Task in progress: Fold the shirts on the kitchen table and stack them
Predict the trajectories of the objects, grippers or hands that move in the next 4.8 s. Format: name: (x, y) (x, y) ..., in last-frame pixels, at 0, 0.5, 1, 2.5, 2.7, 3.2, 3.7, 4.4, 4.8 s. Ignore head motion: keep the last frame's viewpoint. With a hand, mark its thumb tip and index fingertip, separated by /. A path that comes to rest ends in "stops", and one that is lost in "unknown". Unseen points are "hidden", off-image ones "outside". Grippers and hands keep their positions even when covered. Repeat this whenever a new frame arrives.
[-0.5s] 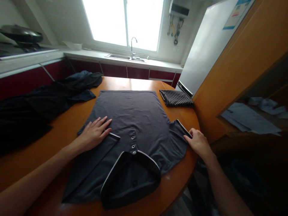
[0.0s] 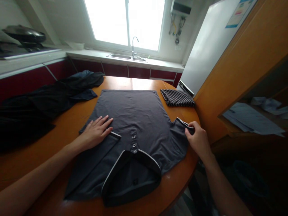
dark gray polo shirt: (130, 131) (130, 131) (130, 128) (135, 121) (135, 120) (136, 121) (135, 121) stops
left hand: (110, 127)/(112, 119) (110, 128)/(112, 120) (153, 127)/(157, 121) (158, 127)/(159, 123) (158, 127)/(158, 124) (161, 128)/(160, 125) (159, 128)/(159, 125) (158, 126)/(163, 123) (159, 126)/(164, 123)
right hand: (185, 128)/(186, 128) (175, 115)/(172, 114) (166, 108)/(164, 111) (170, 117)/(170, 118) (173, 145)/(176, 142) (180, 152)/(176, 151) (182, 159)/(176, 158) (166, 119)/(165, 117) (170, 117)/(167, 118)

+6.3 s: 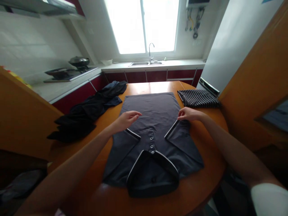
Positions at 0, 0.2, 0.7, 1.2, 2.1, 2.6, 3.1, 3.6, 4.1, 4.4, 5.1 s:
left hand: (140, 116)/(142, 116) (133, 121)/(135, 122) (134, 121)/(137, 123) (136, 123)/(139, 123) (137, 124)/(139, 124) (138, 125)/(140, 124) (121, 117)/(125, 116) (137, 130)/(140, 123) (140, 131)/(143, 123) (143, 135)/(148, 127) (144, 135)/(148, 128)
right hand: (176, 120)/(179, 119) (177, 123)/(179, 122) (178, 119)/(180, 119) (169, 136)/(168, 134) (172, 132)/(175, 121) (181, 121)/(184, 114) (166, 122)/(166, 114) (174, 112)/(173, 106) (161, 130)/(159, 121) (162, 130)/(158, 123) (173, 149)/(167, 140)

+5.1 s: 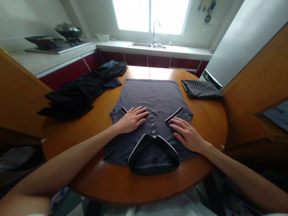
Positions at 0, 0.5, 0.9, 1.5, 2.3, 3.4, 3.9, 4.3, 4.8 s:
right hand: (174, 135)/(169, 126) (178, 119)/(180, 110) (168, 102)/(168, 95) (166, 107)/(166, 101) (176, 102)/(181, 98) (167, 108)/(167, 101) (175, 139)/(171, 126) (178, 160)/(172, 142) (178, 163)/(166, 155)

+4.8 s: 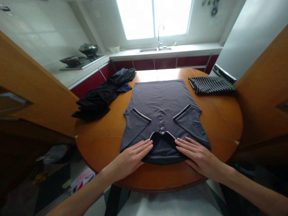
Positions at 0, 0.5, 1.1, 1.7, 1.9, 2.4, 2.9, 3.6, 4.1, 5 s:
left hand: (144, 157)/(156, 146) (145, 141)/(148, 137) (142, 137)/(147, 130) (158, 160)/(163, 141) (151, 155)/(155, 137) (141, 157)/(137, 139) (152, 159)/(156, 142) (158, 156)/(156, 136) (149, 150)/(154, 144) (152, 153)/(153, 138)
right hand: (186, 157)/(174, 148) (183, 139)/(178, 136) (183, 134)/(181, 129) (180, 154)/(179, 135) (183, 154)/(182, 136) (187, 155)/(188, 136) (184, 156)/(184, 137) (168, 155)/(167, 137) (169, 153)/(169, 136) (170, 152)/(169, 136)

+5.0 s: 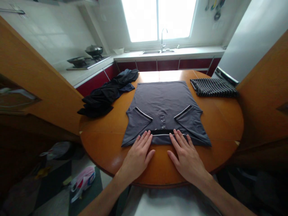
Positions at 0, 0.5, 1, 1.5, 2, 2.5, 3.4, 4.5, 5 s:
dark gray polo shirt: (163, 110) (163, 109) (163, 110) (163, 109) (163, 110) (165, 118) (164, 111) (163, 109) (163, 107)
left hand: (153, 150)/(155, 135) (145, 149)/(145, 133) (127, 149)/(135, 139) (127, 142)/(138, 139) (126, 142)/(135, 139) (123, 155)/(133, 151) (138, 114)/(134, 118) (137, 105)/(136, 106) (154, 109)/(155, 101)
right hand: (170, 150)/(170, 134) (184, 145)/(184, 129) (204, 144)/(194, 135) (212, 142)/(197, 140) (211, 142)/(199, 140) (224, 154)/(211, 151) (191, 110)/(192, 113) (191, 101)/(191, 102) (180, 100)/(180, 95)

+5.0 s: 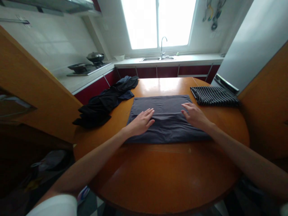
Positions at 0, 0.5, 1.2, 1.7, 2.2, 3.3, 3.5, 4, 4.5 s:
dark gray polo shirt: (163, 119) (163, 120) (163, 120) (164, 125) stops
left hand: (154, 121)/(155, 112) (159, 126)/(158, 115) (129, 145)/(138, 137) (118, 151)/(131, 146) (137, 119)/(135, 120) (139, 119)/(141, 113) (153, 134)/(157, 122) (137, 132)/(136, 122) (134, 143)/(140, 131)
right hand: (181, 111)/(180, 106) (174, 120)/(177, 112) (200, 141)/(192, 132) (212, 151)/(199, 145) (189, 118)/(191, 119) (191, 113)/(190, 113) (173, 125)/(169, 116) (193, 125)/(195, 115) (193, 131)/(191, 122)

